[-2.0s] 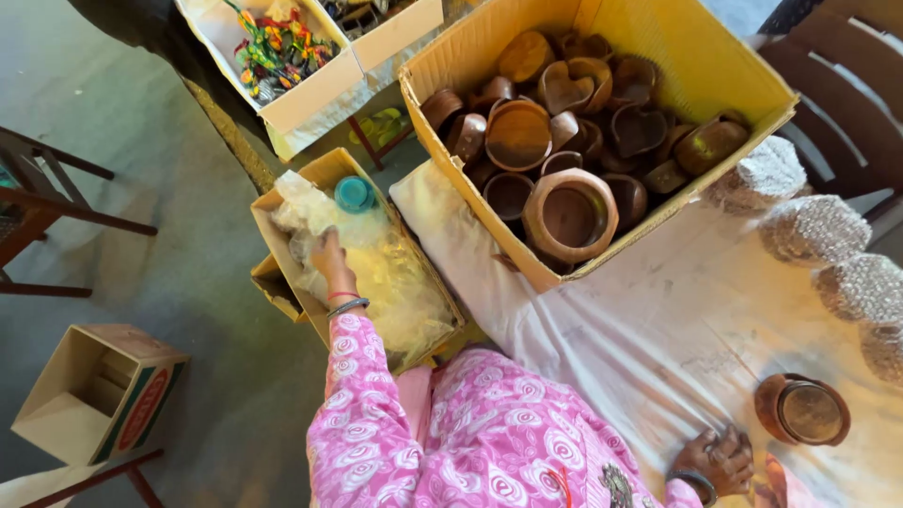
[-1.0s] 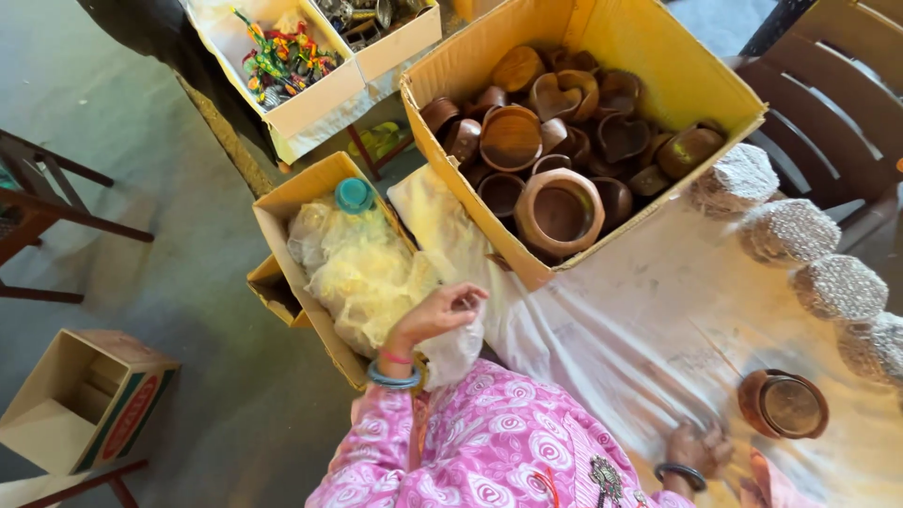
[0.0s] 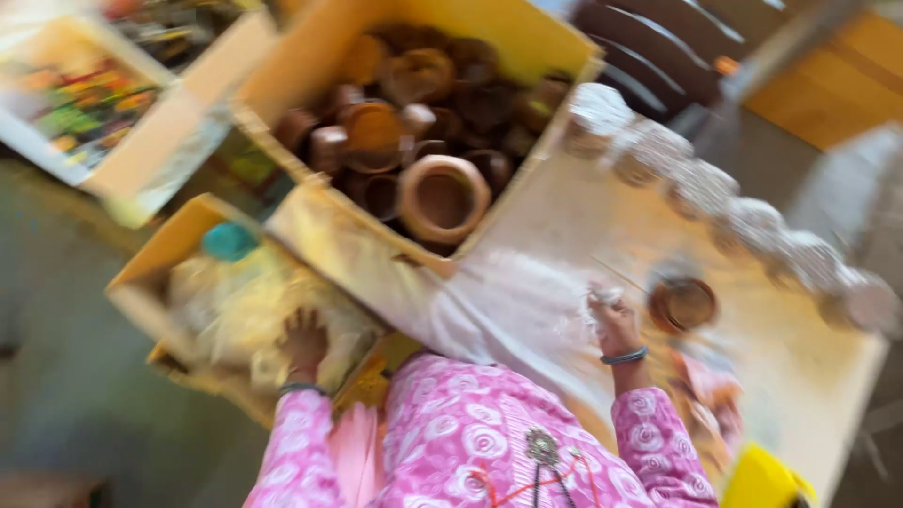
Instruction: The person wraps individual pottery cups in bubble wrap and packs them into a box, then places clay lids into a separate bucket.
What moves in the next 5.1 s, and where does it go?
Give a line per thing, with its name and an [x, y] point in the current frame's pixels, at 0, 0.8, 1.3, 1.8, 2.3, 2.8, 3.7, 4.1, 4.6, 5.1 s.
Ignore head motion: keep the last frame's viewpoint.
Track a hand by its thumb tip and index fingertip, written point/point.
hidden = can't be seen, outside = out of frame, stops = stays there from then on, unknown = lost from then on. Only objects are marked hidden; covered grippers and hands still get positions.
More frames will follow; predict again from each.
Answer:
clear bubble wrap sheet: [586, 310] [591, 297] [618, 301] [608, 306] [595, 307] [598, 304] [618, 314] [585, 317] [605, 353] [599, 332]
left hand: [326, 324]/[316, 306] [577, 381]/[596, 321] [589, 363]/[588, 348] [597, 378]/[599, 359] [578, 356]/[587, 357] [579, 339]/[583, 332] [567, 375]/[596, 339] [584, 391]/[604, 352] [592, 323]/[622, 343] [575, 302]/[585, 308]
right hand: [587, 300]/[588, 286] [626, 358]/[632, 326] [644, 352]/[640, 328] [643, 353]/[631, 329] [655, 378]/[671, 338] [628, 366]/[628, 364] [654, 381]/[648, 377] [618, 380]/[612, 377] [650, 360]/[630, 333] [658, 370]/[657, 349]

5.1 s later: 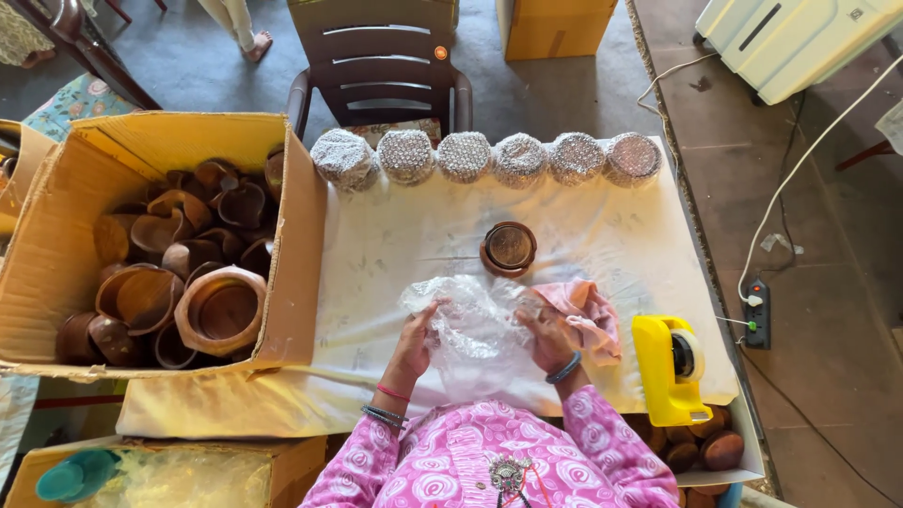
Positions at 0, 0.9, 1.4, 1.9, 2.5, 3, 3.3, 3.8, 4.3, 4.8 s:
clear bubble wrap sheet: [470, 313] [504, 265] [478, 238] [429, 241] [484, 240] [504, 257] [494, 258] [491, 252] [488, 253] [483, 243]
left hand: [434, 304]/[449, 302] [440, 273]/[439, 271] [448, 272]/[459, 277] [477, 279]/[491, 291] [490, 299]/[492, 301] [453, 295]/[459, 298] [444, 290]/[451, 297] [445, 282]/[448, 293] [436, 280]/[420, 271] [523, 280]/[522, 232]
right hand: [528, 309]/[521, 293] [560, 254]/[556, 260] [557, 272]/[550, 260] [517, 247]/[506, 243] [520, 246]/[518, 244] [555, 270]/[557, 270] [546, 277]/[570, 254] [535, 270]/[529, 243] [510, 295]/[535, 241] [513, 295]/[535, 243]

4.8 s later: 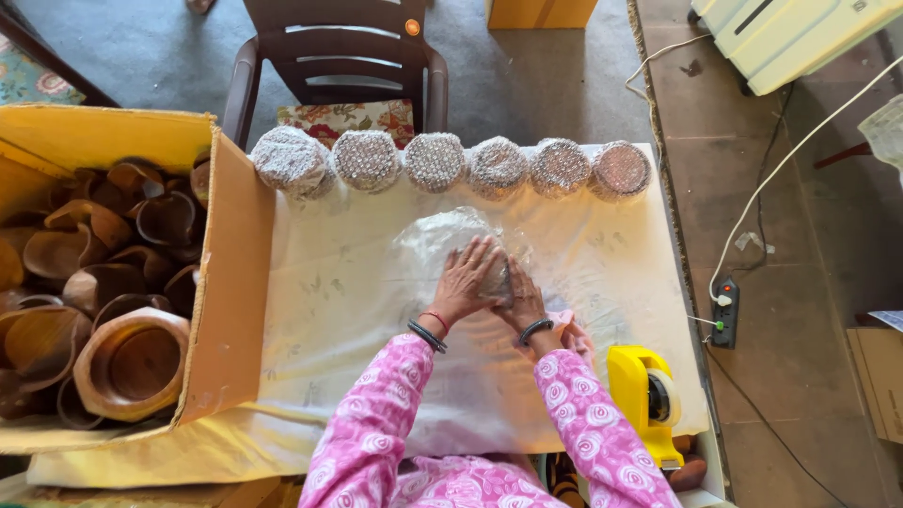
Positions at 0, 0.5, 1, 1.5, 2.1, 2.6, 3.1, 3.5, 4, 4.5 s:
clear bubble wrap sheet: [457, 254] [464, 260] [465, 257] [467, 263] [465, 263] [474, 271] [466, 342] [453, 315] [442, 309] [446, 311]
small round brown cup: [481, 271] [481, 271] [481, 271] [476, 270] [473, 268] [474, 276] [465, 346] [451, 317] stops
left hand: [499, 298]/[499, 247] [493, 304]/[488, 241] [487, 308]/[473, 238] [486, 312]/[463, 251] [476, 310]/[466, 252] [469, 314]/[443, 249] [443, 356]/[437, 315] [433, 314]/[422, 329] [388, 337]/[385, 332] [409, 359]/[411, 366]
right hand: [488, 307]/[513, 254] [489, 296]/[514, 254] [477, 261]/[486, 230] [487, 286]/[509, 253] [490, 287]/[487, 231] [494, 294]/[493, 241] [487, 356]/[481, 335] [480, 308]/[484, 330] [532, 342]/[533, 337] [508, 348]/[511, 349]

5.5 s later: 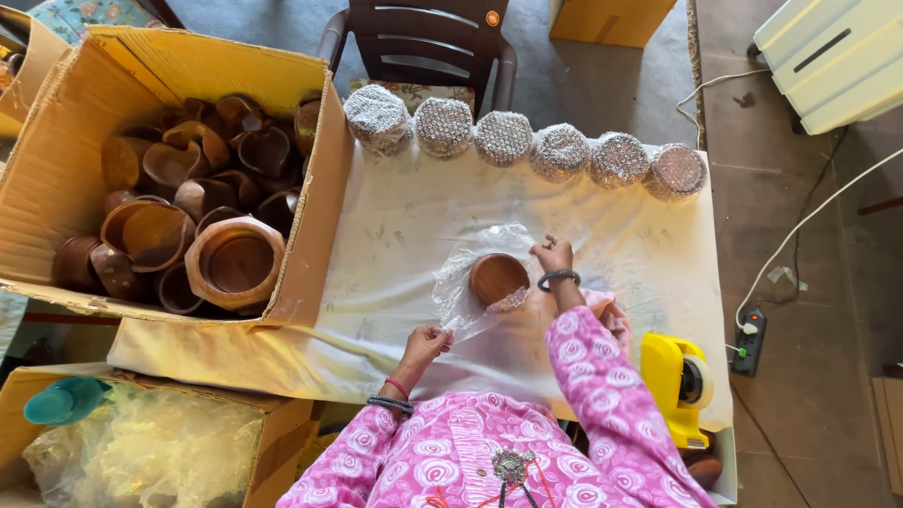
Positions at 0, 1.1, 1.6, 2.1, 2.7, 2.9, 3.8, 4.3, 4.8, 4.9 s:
left hand: [450, 329]/[450, 340] [477, 253]/[476, 249] [493, 309]/[496, 287] [492, 310]/[506, 275] stops
right hand: [529, 245]/[540, 237] [505, 302]/[500, 293] [507, 303]/[499, 287] [554, 323]/[548, 311] [509, 290]/[508, 282] [503, 303]/[498, 289] [518, 309]/[520, 305] [528, 318]/[536, 321] [529, 297]/[549, 273] [531, 291]/[543, 263]

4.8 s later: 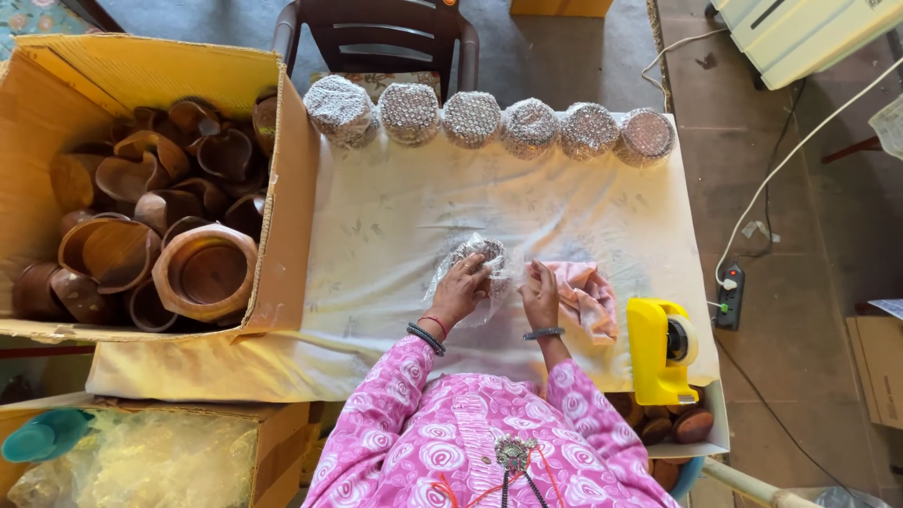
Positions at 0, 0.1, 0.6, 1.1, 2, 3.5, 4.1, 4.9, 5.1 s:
left hand: [481, 295]/[491, 268] [481, 294]/[490, 268] [483, 293]/[484, 263] [483, 296]/[485, 265] [443, 300]/[420, 270] [467, 290]/[460, 275] [488, 336]/[477, 311] [480, 286]/[481, 276] [481, 279]/[481, 269]
right hand: [517, 285]/[535, 260] [519, 279]/[528, 250] [496, 271]/[493, 263] [493, 268]/[502, 252] [489, 272]/[475, 250] [485, 277]/[480, 264] [480, 277]/[477, 263] [492, 279]/[473, 265] [486, 289]/[472, 266]

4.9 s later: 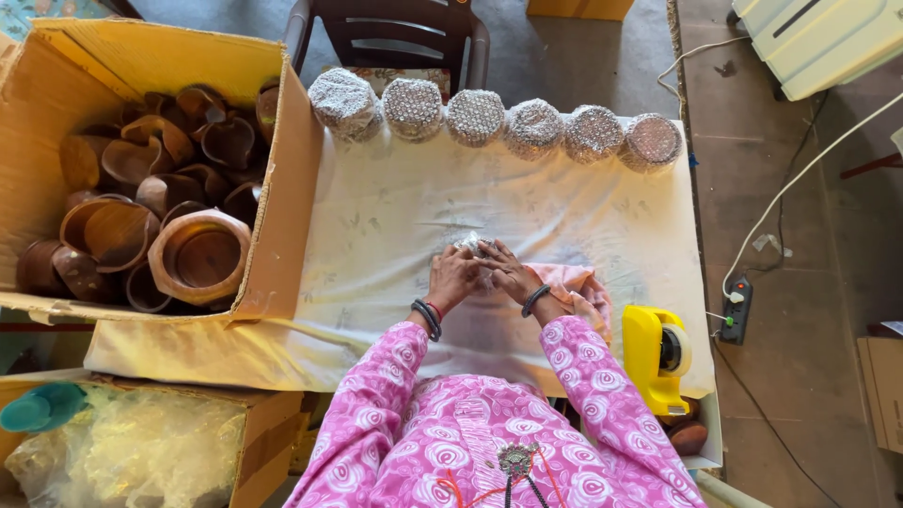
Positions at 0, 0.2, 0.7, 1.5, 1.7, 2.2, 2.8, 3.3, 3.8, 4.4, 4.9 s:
left hand: [480, 278]/[481, 267] [481, 271]/[481, 260] [454, 297]/[440, 293] [483, 243]/[485, 258] [468, 244]/[475, 251] [483, 287]/[474, 254] [487, 285]/[480, 252] [484, 285]/[483, 235] [488, 286]/[478, 247] stops
right hand: [493, 271]/[475, 257] [486, 281]/[473, 257] [482, 279]/[474, 257] [476, 285]/[480, 259] [480, 275]/[481, 261] [482, 273]/[482, 260] [481, 259]/[492, 243] [489, 260]/[491, 255] [494, 251]/[500, 252] [486, 253]/[491, 238] [491, 248]/[496, 242]

